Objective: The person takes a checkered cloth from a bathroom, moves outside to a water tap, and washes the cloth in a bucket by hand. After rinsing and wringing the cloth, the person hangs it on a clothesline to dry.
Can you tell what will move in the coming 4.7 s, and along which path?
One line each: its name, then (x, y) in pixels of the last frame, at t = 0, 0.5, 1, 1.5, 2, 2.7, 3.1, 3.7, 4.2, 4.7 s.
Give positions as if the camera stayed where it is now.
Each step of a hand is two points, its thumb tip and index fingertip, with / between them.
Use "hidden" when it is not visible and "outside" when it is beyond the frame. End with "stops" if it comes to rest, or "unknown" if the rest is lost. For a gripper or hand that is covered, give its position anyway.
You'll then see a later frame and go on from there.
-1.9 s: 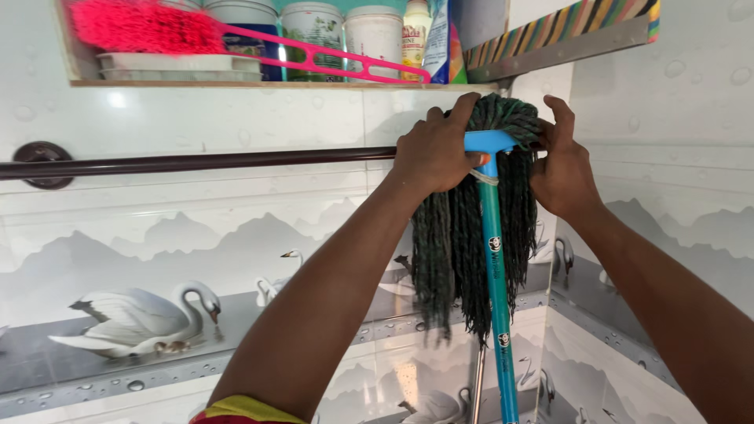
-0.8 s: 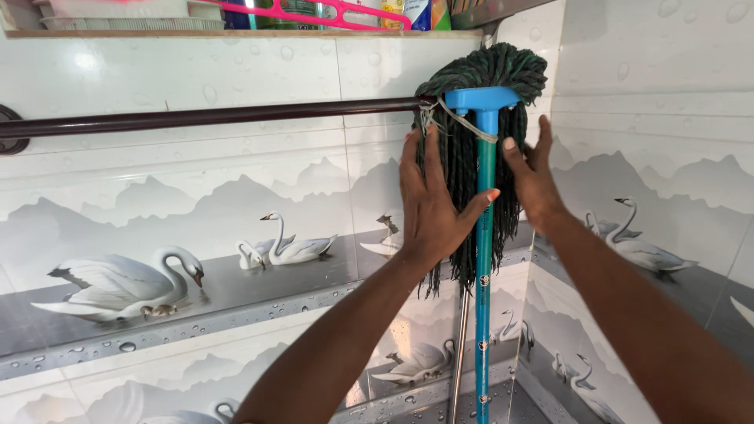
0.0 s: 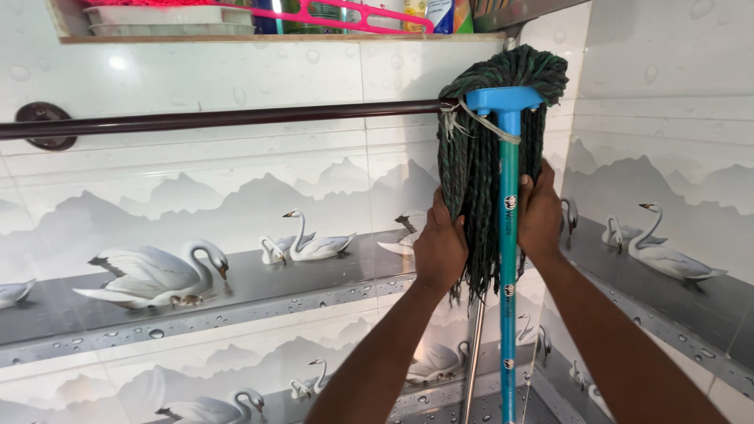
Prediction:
string mop with blue handle: (508, 194) (497, 218) (497, 218) (497, 218) (497, 218) hidden hidden hidden hidden hidden
left hand: (460, 217)/(436, 186) (397, 203)/(386, 213) (236, 91)/outside outside outside outside outside unknown
right hand: (526, 176)/(537, 159) (553, 149)/(576, 104) (460, 25)/outside outside (156, 88)/outside (62, 400)/(60, 347) outside outside unknown

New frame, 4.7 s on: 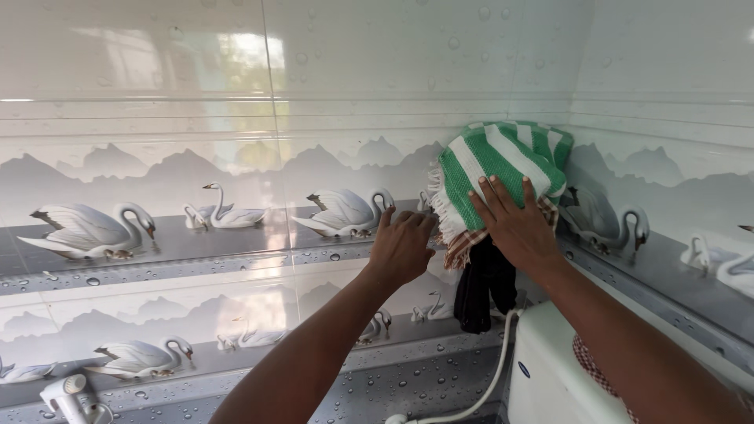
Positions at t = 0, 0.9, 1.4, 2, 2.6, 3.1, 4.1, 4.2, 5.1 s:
folded brown checkered and green striped towels: (501, 177) (568, 182) (631, 243) outside hidden hidden hidden hidden hidden
left hand: (429, 254)/(432, 221) (502, 237)/(495, 215) (600, 195)/(556, 167) outside/(695, 225) unknown
right hand: (493, 229)/(474, 192) (609, 138)/(632, 142) (706, 134)/(698, 148) outside unknown

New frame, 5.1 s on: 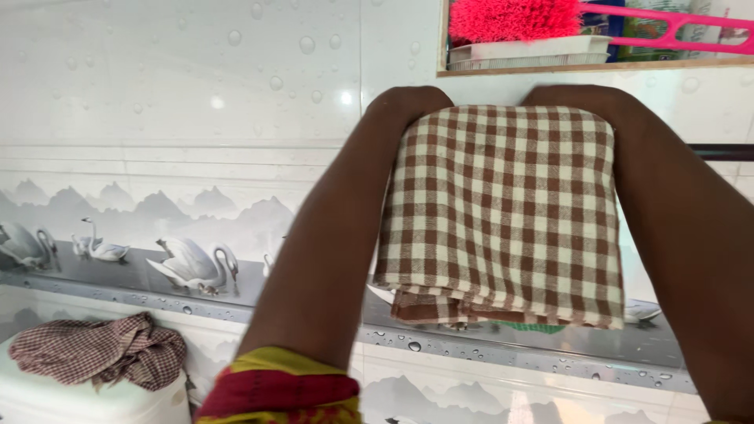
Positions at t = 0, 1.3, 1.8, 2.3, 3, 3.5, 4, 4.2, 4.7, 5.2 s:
folded brown checkered and green striped towels: (504, 212) (497, 209) (499, 207) (483, 192) (479, 202) (496, 208) (489, 208) (495, 211) hidden hidden
left hand: (462, 100)/(454, 111) (415, 186)/(419, 178) (421, 194)/(433, 186) (421, 228)/(428, 218) (355, 112)/(357, 103) (466, 193)/(438, 124) (378, 276)/(384, 215) (284, 291)/(280, 287) outside outside
right hand: (513, 111)/(517, 120) (498, 73)/(502, 108) (496, 105)/(515, 122) (506, 75)/(515, 91) (549, 56)/(540, 72) (479, 170)/(483, 118) (476, 189)/(463, 134) (362, 237)/(343, 214) (62, 345)/(40, 331) (52, 385)/(50, 374)

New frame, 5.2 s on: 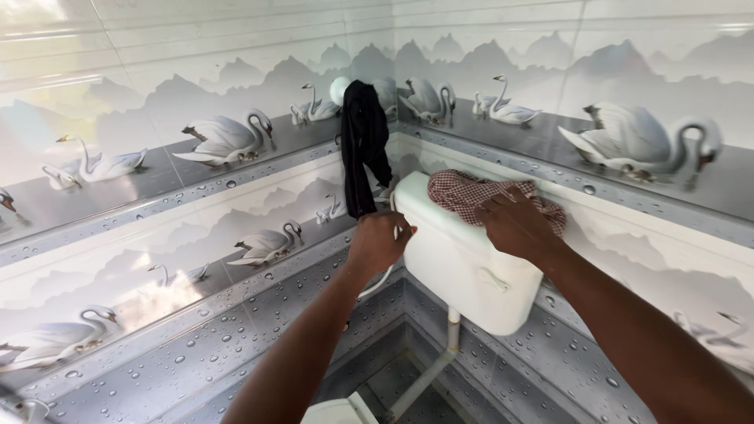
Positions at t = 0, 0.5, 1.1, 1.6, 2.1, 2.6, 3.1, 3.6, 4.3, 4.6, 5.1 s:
maroon small-check cloth: (483, 198) (497, 201) (492, 202) (369, 225) outside hidden hidden hidden hidden hidden hidden
left hand: (412, 229)/(404, 230) (457, 235)/(447, 217) (453, 225)/(454, 216) (359, 256)/(346, 257) outside unknown
right hand: (490, 225)/(483, 215) (456, 211)/(451, 182) (464, 207)/(450, 183) (359, 204)/(346, 177) outside outside unknown

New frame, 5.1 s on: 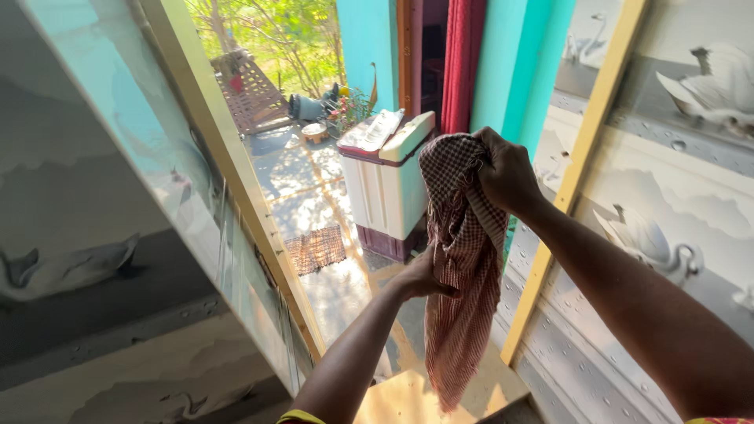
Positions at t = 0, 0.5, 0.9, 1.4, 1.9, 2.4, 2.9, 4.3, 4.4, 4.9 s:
maroon small-check cloth: (462, 253) (461, 190) (409, 186) (342, 181) (330, 150) (322, 150) (323, 142) (273, 142) (271, 138) (232, 143)
left hand: (461, 298)/(439, 235) (453, 208)/(453, 205) (391, 162)/(399, 169) (327, 127)/(339, 132) (315, 96)/(319, 102) (300, 111)/(291, 118) (282, 111)/(283, 126) (263, 124)/(251, 126) (256, 123)/(245, 127) (204, 117)/(198, 126)
right hand: (480, 158)/(468, 143) (479, 92)/(471, 83) (420, 116)/(423, 102) (364, 120)/(362, 115) (337, 129)/(333, 121) (333, 99)/(331, 104) (330, 89)/(325, 91) (260, 102)/(256, 102) (255, 100)/(253, 100) (220, 117)/(217, 118)

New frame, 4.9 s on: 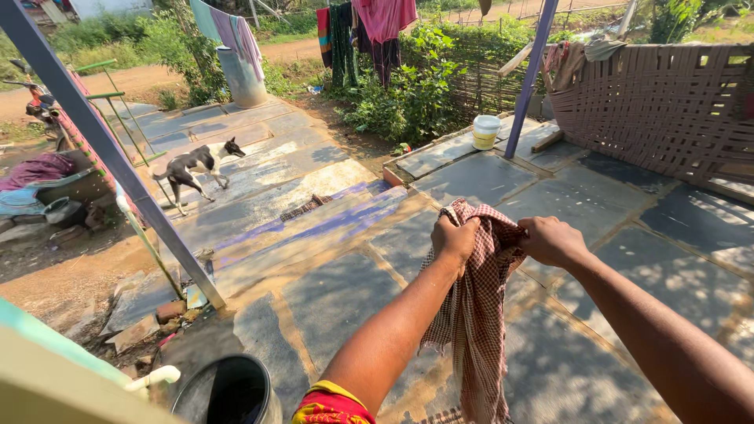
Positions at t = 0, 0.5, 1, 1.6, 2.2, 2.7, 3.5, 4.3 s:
maroon small-check cloth: (481, 300) (397, 215) (301, 255) (226, 327) (181, 326) (195, 356) (214, 382) (214, 382)
left hand: (478, 219)/(459, 221) (378, 170)/(371, 177) (277, 217)/(266, 221) (162, 299)/(155, 308) (91, 302)/(120, 318) (164, 363)/(168, 383) (195, 368)/(185, 381) (165, 361)/(154, 383)
right hand: (518, 237)/(520, 228) (414, 163)/(408, 155) (305, 193)/(293, 188) (187, 241)/(170, 243) (114, 258)/(104, 267) (140, 308)/(140, 313) (167, 357)/(163, 364) (110, 408)/(81, 412)

